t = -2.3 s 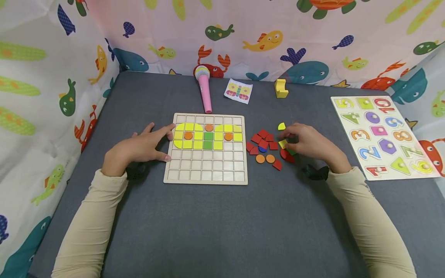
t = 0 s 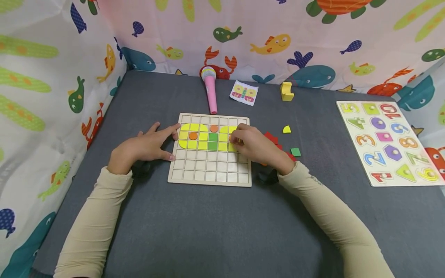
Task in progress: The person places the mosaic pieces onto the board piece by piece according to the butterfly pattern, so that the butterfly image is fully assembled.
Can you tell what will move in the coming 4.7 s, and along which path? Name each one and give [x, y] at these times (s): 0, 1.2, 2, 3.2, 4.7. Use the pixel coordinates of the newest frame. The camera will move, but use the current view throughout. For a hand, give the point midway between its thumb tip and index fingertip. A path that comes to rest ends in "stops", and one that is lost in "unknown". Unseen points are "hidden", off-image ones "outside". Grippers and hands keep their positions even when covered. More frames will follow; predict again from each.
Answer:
yellow quarter-circle tile: [286, 130] [287, 132] [269, 134] [242, 146] [242, 146]
right hand: [233, 145] [286, 133] [272, 133] [247, 145] [252, 142]

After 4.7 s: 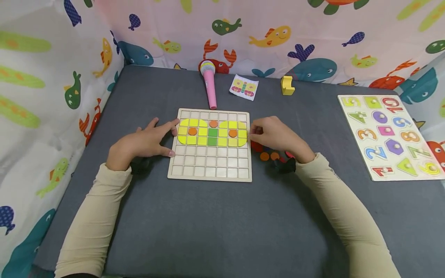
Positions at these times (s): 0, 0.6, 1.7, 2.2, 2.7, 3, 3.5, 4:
red quarter-circle tile: [274, 136] [274, 136] [277, 137] [280, 138] [282, 136] [272, 128] [226, 131] [195, 142]
right hand: [252, 138] [273, 124] [277, 137] [281, 139] [283, 136] [273, 129] [229, 130] [198, 141]

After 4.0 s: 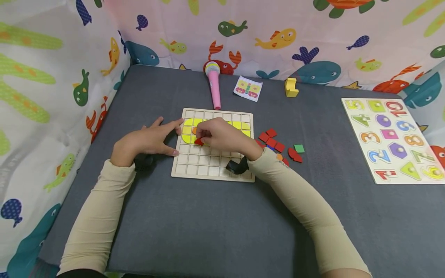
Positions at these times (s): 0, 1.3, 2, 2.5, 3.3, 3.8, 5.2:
red quarter-circle tile: [199, 141] [183, 149] stops
red square tile: [271, 133] [271, 133] [271, 133] [271, 133] [271, 132] [271, 128] [197, 148]
right hand: [202, 140] [185, 147] [211, 148] [246, 135] [272, 133] [273, 128] [200, 145]

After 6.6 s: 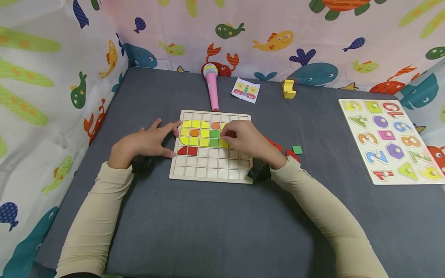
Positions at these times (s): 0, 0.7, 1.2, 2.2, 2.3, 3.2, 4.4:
red square tile: hidden hidden [261, 137] [246, 133] [240, 135] [204, 150] [203, 151]
right hand: [224, 139] [257, 134] [262, 137] [249, 130] [243, 131] [206, 147] [230, 145]

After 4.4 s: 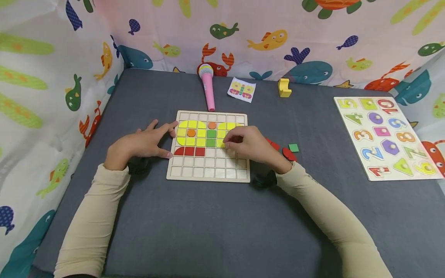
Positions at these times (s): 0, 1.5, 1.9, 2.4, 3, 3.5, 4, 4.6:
green square tile: [293, 148] [294, 147] [292, 141] [263, 137] [225, 144] [211, 151] stops
right hand: [226, 145] [294, 147] [293, 140] [267, 137] [229, 143] [213, 150] [212, 151] [218, 150]

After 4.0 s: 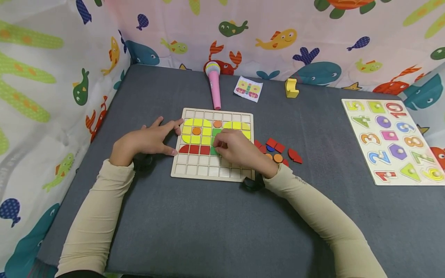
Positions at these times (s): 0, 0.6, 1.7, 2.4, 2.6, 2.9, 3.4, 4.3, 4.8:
red square tile: [271, 143] [271, 143] [271, 142] [270, 140] [265, 138] [250, 139] [226, 149] stops
right hand: [217, 149] [223, 149] [272, 142] [272, 139] [268, 135] [253, 137] [228, 147] [228, 150] [255, 143]

